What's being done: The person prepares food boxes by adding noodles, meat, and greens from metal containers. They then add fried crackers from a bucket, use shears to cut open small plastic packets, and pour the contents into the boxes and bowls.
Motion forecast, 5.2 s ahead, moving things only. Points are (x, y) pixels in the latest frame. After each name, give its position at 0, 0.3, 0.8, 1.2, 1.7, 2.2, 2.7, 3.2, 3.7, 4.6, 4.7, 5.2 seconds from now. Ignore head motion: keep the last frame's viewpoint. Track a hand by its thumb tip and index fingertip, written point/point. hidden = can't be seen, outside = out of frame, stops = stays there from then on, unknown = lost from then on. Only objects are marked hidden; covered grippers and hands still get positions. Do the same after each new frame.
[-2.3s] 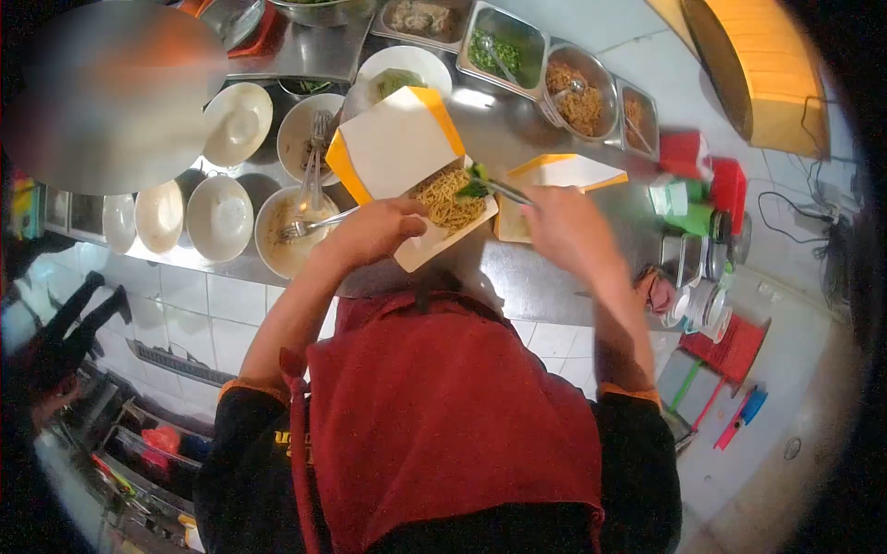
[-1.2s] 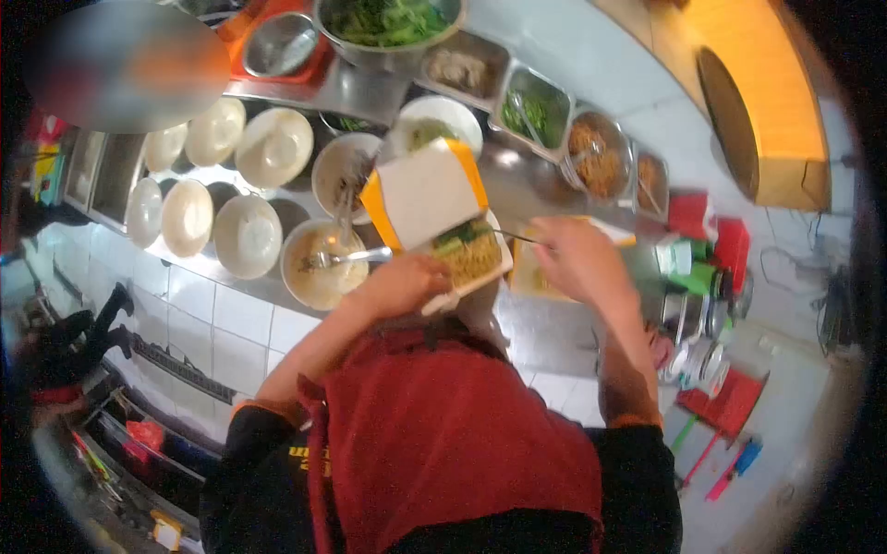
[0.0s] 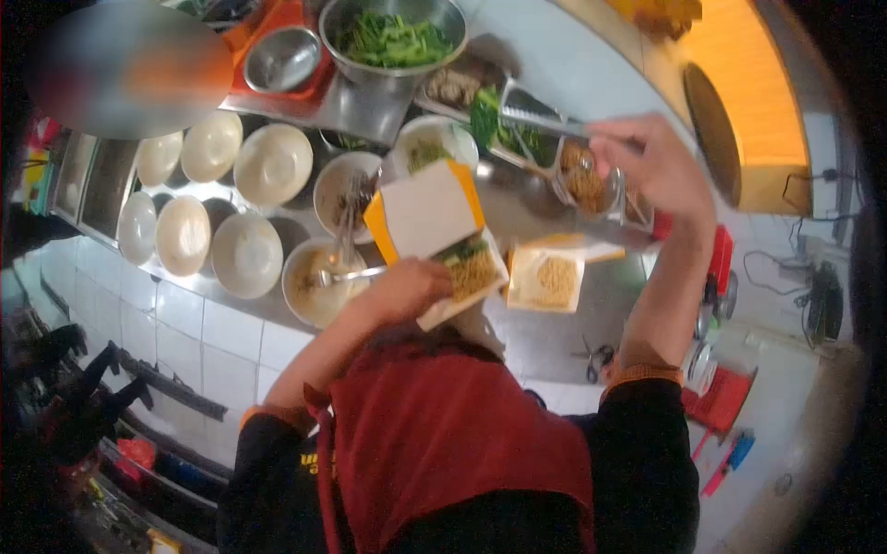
yellow and white takeout box with noodles and greens: (441, 241) (443, 243) (443, 244) (439, 241) (431, 242) (431, 242) (431, 242) (431, 242) (431, 242) (437, 238) (439, 226) (437, 199)
serrated steel tongs: (561, 126) (495, 282) (504, 280) (485, 270) (411, 34) (395, 201) (352, 230) (367, 231) (489, 293) (450, 256) (370, 239) (345, 205)
dark metal serving fork: (346, 215) (346, 215) (346, 215) (346, 215) (346, 215) (335, 190) (335, 191) stops
bunch of leafy greens: (464, 252) (455, 259) (458, 258) (451, 259) stops
bunch of leafy greens: (485, 116) (468, 249) (467, 247) (464, 251) stops
portion of sliced brown meat: hidden hidden hidden hidden (351, 208) (351, 208) (351, 208) (344, 209) (478, 269) hidden hidden hidden
left hand: (434, 295)/(445, 291) (441, 303)/(444, 299) (449, 291)/(452, 285) (447, 295)/(448, 290) (380, 226)/(361, 208) (313, 209)/(303, 201) (312, 200)/(307, 196) (311, 198)/(307, 195) (321, 205)/(312, 196) (463, 286)/(461, 281) (466, 283)/(467, 276) (463, 274)/(469, 263)
right hand: (590, 143)/(589, 154) (507, 292)/(499, 301) (513, 286)/(515, 287) (500, 279)/(502, 279) (432, 34)/(447, 28) (422, 217)/(420, 185) (357, 248)/(358, 238) (408, 253)/(393, 219) (504, 313)/(504, 294) (485, 298)/(474, 255) (413, 265)/(396, 236) (383, 225)/(366, 200)

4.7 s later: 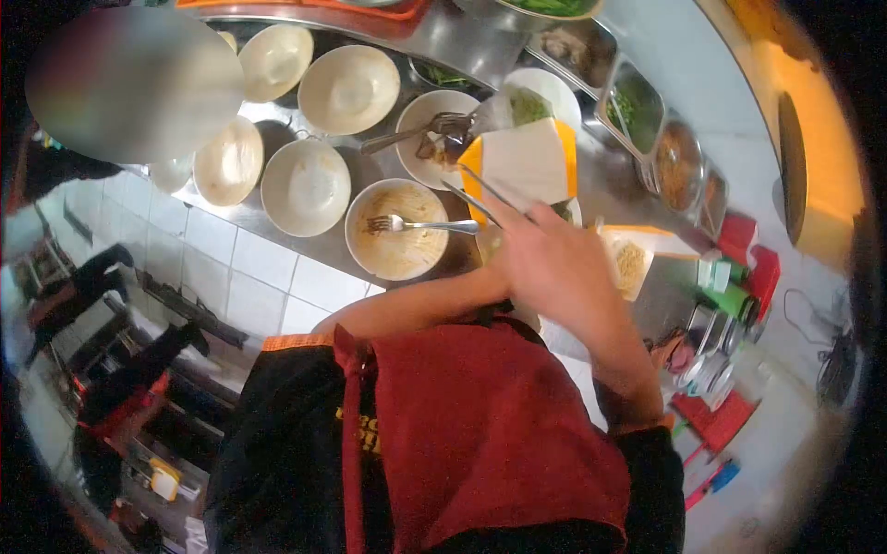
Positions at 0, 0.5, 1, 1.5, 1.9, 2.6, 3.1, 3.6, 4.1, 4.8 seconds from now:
yellow and white takeout box with noodles and greens: (527, 187) (532, 158) (525, 201) (521, 196) (541, 194) (531, 224) (546, 243) (737, 348) (623, 280) (511, 190)
serrated steel tongs: (485, 198) (458, 153) (581, 266) (514, 56) (458, 155) hidden hidden (428, 191) stops
bunch of leafy greens: (531, 223) (535, 223) (539, 223) (538, 215) (548, 217) hidden hidden hidden hidden (522, 196)
bunch of leafy greens: (542, 221) (548, 220) (555, 218) (553, 212) (563, 213) (543, 227) (579, 249) (612, 272) (642, 294) (546, 197)
portion of sliced brown meat: (434, 150) (437, 153) (556, 238) hidden hidden hidden hidden hidden hidden hidden
left hand: (550, 255)/(549, 247) (551, 245)/(557, 234) (525, 263)/(527, 256) (554, 260)/(564, 234) (383, 180)/(373, 163) (476, 199)/(475, 171) (433, 153)/(427, 118) (532, 223)/(534, 177) (616, 290)/(598, 260) (492, 251)/(480, 248)
right hand: (528, 237)/(510, 198) (493, 181)/(475, 148) (604, 291)/(606, 270) (561, 102)/(544, 56) (455, 180)/(462, 145) (530, 159)/(526, 132) (575, 260)/(572, 236) (692, 412)/(703, 393) (747, 482)/(749, 482) (653, 126)/(654, 119)

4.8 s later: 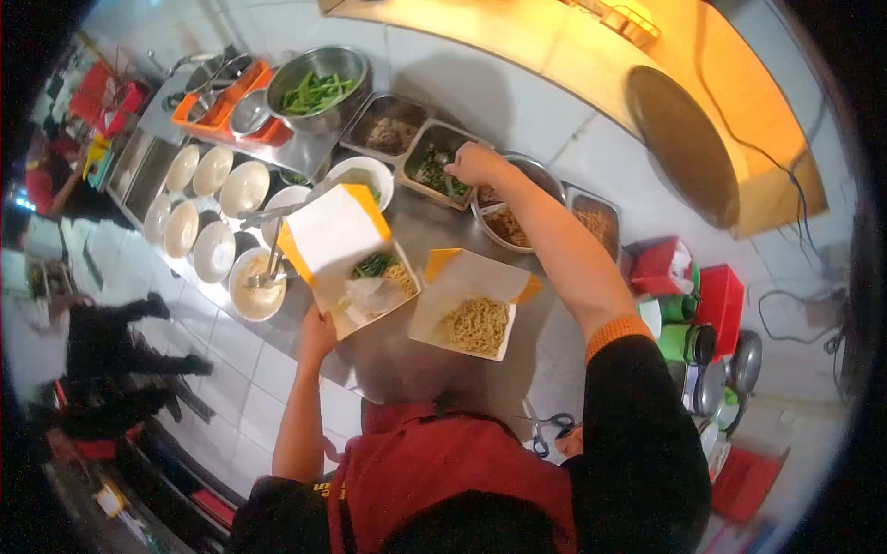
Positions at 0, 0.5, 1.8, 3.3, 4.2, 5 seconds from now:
yellow and white takeout box with noodles and greens: (349, 259) (350, 236) (355, 242) stops
bunch of leafy greens: (369, 267) hidden (367, 250) hidden (375, 245) hidden
bunch of leafy greens: (380, 262) (375, 234) (369, 243) (390, 250) (381, 239) hidden
steel scallion spoon: (446, 173) (442, 169) (388, 242) (439, 164) stops
steel fried-topping spoon: (595, 244) (595, 244) (595, 244) (605, 245) (408, 265) (590, 239)
left hand: (329, 308)/(325, 308) (365, 263)/(355, 253) (354, 289)/(357, 285) (370, 286)/(371, 282) (359, 286)/(364, 281) (394, 234)/(395, 220)
right hand: (457, 167)/(466, 163) (458, 169)/(459, 169) (409, 259)/(413, 248) (608, 244)/(609, 251) (405, 281)/(406, 266) (594, 234)/(601, 243)

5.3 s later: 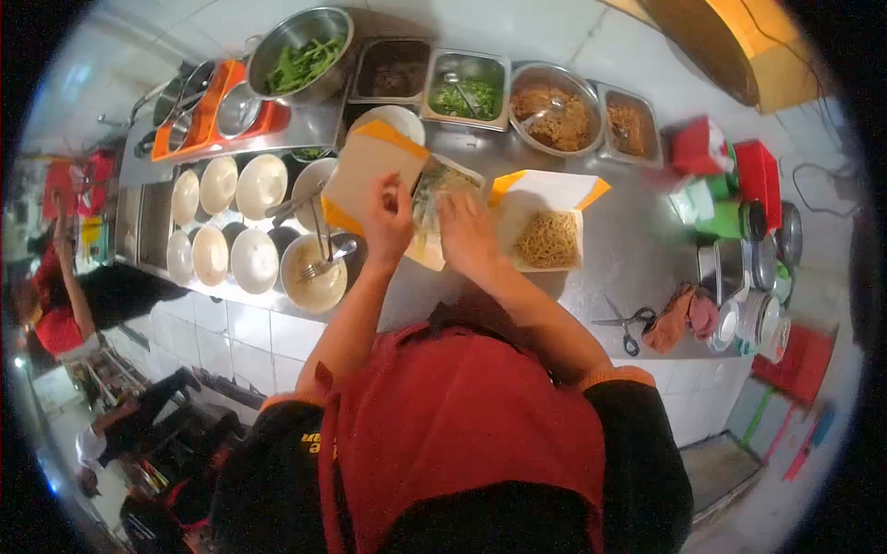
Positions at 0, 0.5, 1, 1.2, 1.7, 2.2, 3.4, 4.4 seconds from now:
yellow and white takeout box with noodles and greens: (405, 194) (433, 186) stops
plastic packet of brown sauce: hidden (336, 189) (350, 169) (326, 192) (249, 275) (590, 378) (641, 334) (610, 307)
small empty clear plastic bag: hidden hidden hidden hidden hidden hidden (793, 283) (681, 331)
left hand: (410, 190)/(404, 178) (400, 228)/(396, 227) (342, 164)/(330, 157) (310, 178)/(306, 174) (133, 267)/(133, 216) (612, 381)/(616, 379) (666, 337)/(664, 340) (628, 304)/(629, 298)
right hand: (444, 231)/(441, 207) (440, 242)/(434, 201) (441, 260)/(443, 217) (435, 275)/(436, 236) (197, 287)/(197, 221) (642, 418)/(641, 411) (799, 273)/(795, 274) (704, 310)/(689, 328)

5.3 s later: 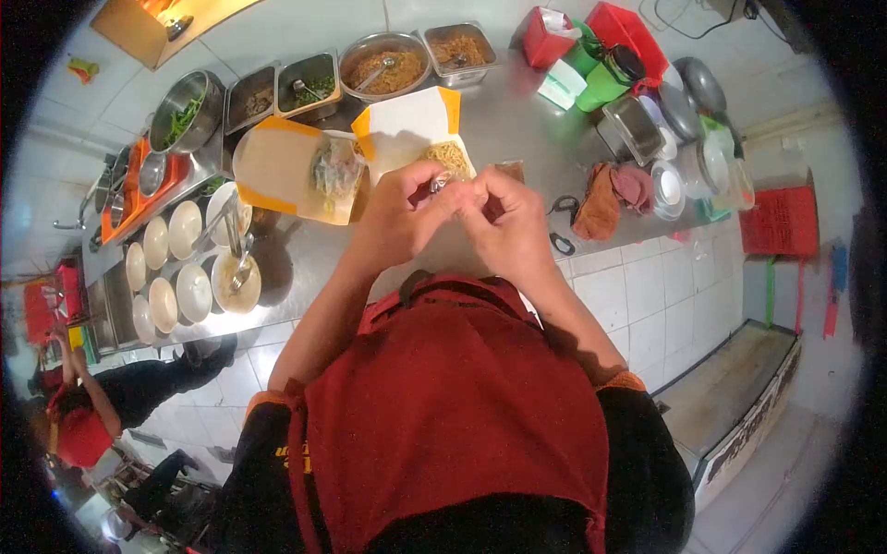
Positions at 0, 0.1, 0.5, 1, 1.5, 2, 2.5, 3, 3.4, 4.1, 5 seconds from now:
plastic packet of brown sauce: (510, 172) (510, 172) (510, 172) (510, 172) (510, 172) (510, 172) (512, 196) (543, 189) (540, 196) (502, 179) (566, 193)
small empty clear plastic bag: (446, 188) (462, 216) (493, 224) (529, 209) (568, 186) (566, 180) (555, 130) (528, 126) stops
black-handled scissors: (559, 224) (559, 224) (559, 224) (559, 224) (559, 224) (559, 224) (559, 224) (559, 224) (559, 224) (554, 215) (598, 209)
left hand: (460, 191)/(444, 202) (470, 190)/(457, 206) (496, 195)/(487, 204) (514, 196)/(517, 202) (555, 203)/(535, 210) (565, 172)/(558, 174) (506, 163)/(498, 159) (532, 181)/(533, 179) (519, 202)/(514, 197) (490, 178)/(487, 177) (557, 183)/(554, 190)
right hand: (463, 191)/(472, 205) (467, 209)/(478, 221) (516, 219)/(523, 221) (544, 204)/(560, 215) (574, 191)/(589, 193) (577, 166)/(588, 168) (558, 129)/(561, 132) (570, 147)/(577, 134) (554, 190)/(555, 188) (568, 224)/(569, 213) (594, 254)/(595, 229)

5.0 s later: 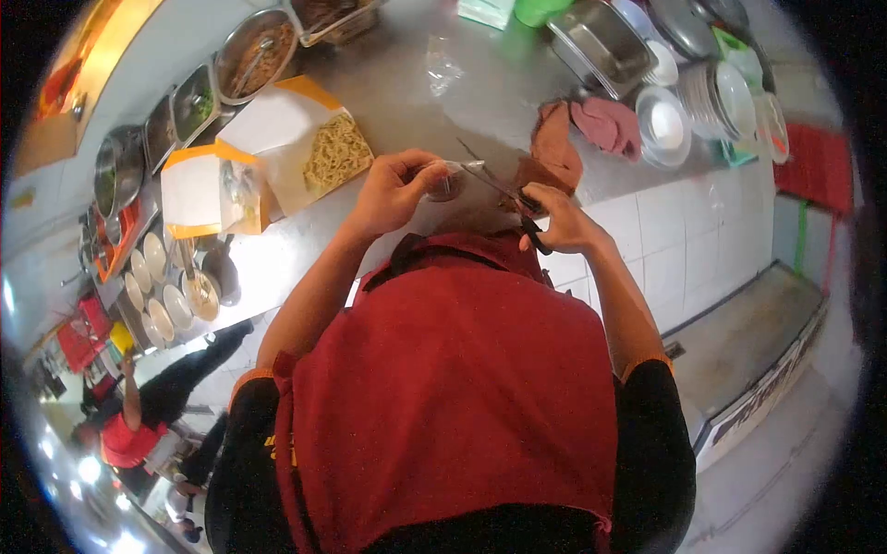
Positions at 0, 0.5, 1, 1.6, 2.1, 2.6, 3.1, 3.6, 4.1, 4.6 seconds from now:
plastic packet of brown sauce: (449, 180) (482, 192) (412, 177) (365, 152) (374, 180) (361, 201) (363, 203) (371, 206) (385, 195) (393, 184)
small empty clear plastic bag: (442, 65) (442, 65) (442, 65) (424, 71) (460, 178) (452, 233) (433, 198) (426, 169) (431, 167) (432, 163)
black-handled scissors: (509, 193) (526, 206) (498, 134) stops
left hand: (439, 164)/(443, 170) (475, 181)/(472, 185) (396, 179)/(397, 177) (349, 160)/(350, 157) (358, 184)/(361, 182) (346, 203)/(349, 198) (349, 203)/(351, 199) (360, 204)/(361, 200) (371, 195)/(372, 194) (379, 184)/(381, 174)
right hand: (516, 247)/(527, 204) (518, 250)/(528, 248) (485, 104)/(490, 82) (434, 67)/(433, 58) (462, 159)/(461, 160) (454, 240)/(450, 233) (444, 189)/(449, 180) (435, 168)/(438, 157) (440, 164)/(440, 156) (442, 168)/(435, 146)

